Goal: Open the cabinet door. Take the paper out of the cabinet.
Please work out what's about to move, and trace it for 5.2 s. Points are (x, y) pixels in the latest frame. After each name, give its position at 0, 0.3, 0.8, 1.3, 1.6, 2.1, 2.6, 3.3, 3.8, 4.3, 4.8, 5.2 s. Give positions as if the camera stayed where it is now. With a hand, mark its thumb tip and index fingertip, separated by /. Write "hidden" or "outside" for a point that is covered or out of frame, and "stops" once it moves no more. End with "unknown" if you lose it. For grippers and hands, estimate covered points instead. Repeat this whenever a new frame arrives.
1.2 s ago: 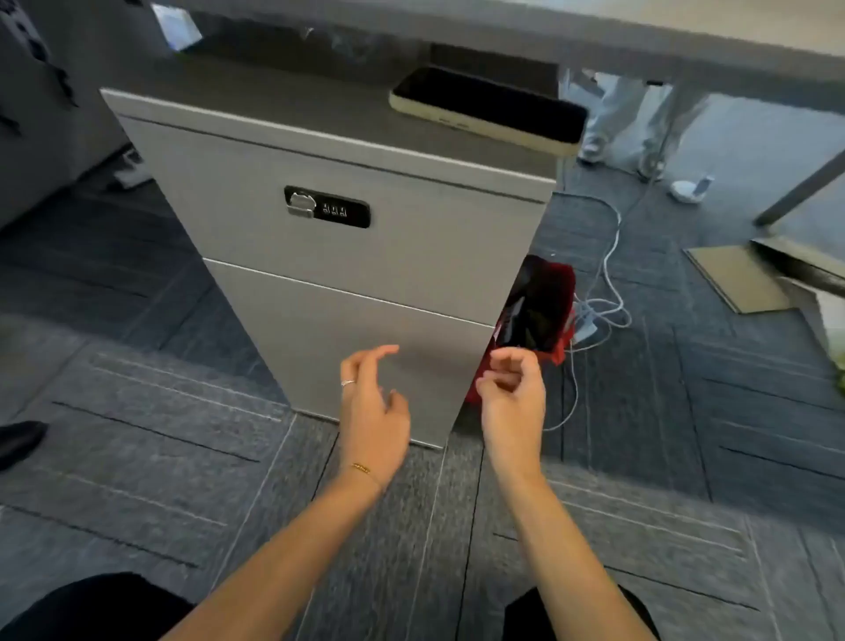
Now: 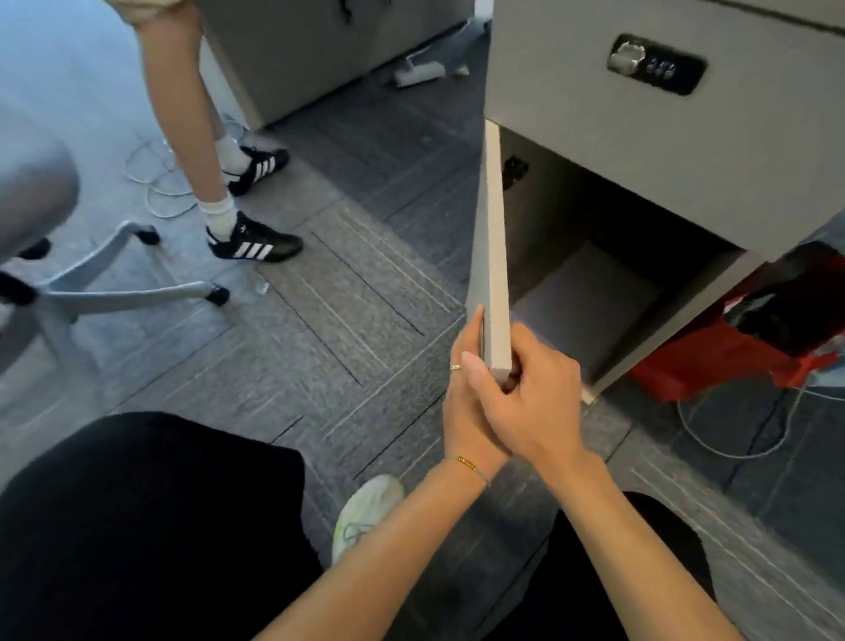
grey cabinet door: (488, 251) (444, 267) (408, 240) (371, 248) stops
stack of white paper: (581, 307) (581, 307) (581, 307) (581, 307) (581, 307) (581, 307) (582, 303) (544, 336) (532, 348) (512, 360) (513, 374) (511, 361)
left hand: (515, 359)/(474, 339) (399, 343)/(430, 353) (324, 318)/(338, 296) (326, 371)/(327, 358) (415, 355)/(415, 326) (525, 307)/(528, 291) (527, 320)/(530, 296) (496, 327)/(501, 315) (501, 323)/(499, 311) (479, 338)/(490, 330) (470, 356)/(489, 338) (447, 339)/(467, 322)
right hand: (464, 351)/(492, 366) (371, 358)/(430, 358) (293, 282)/(334, 298) (382, 301)/(370, 309) (454, 329)/(442, 320) (548, 328)/(551, 316) (544, 355)/(553, 326) (540, 376)/(543, 350) (555, 391)/(553, 378) (556, 378)/(571, 360) (567, 387)/(580, 362) (586, 386)/(606, 350)

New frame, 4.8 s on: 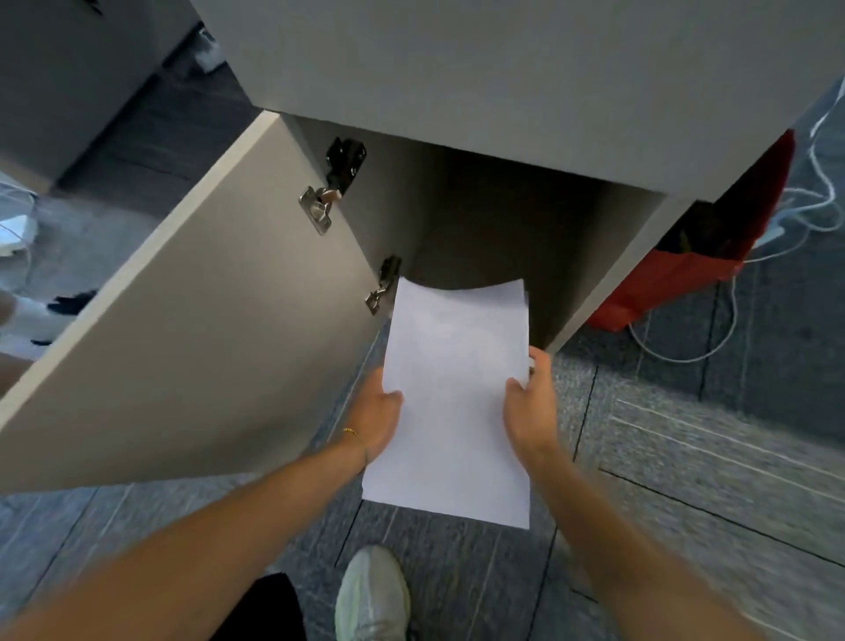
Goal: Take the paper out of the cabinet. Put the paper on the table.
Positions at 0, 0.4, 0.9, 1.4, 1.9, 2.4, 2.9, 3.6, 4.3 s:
stack of white paper: (453, 399) (431, 442) hidden hidden hidden hidden hidden hidden hidden
left hand: (397, 400)/(411, 365) (338, 447)/(360, 400) unknown
right hand: (516, 384)/(520, 348) (535, 423)/(542, 361) unknown

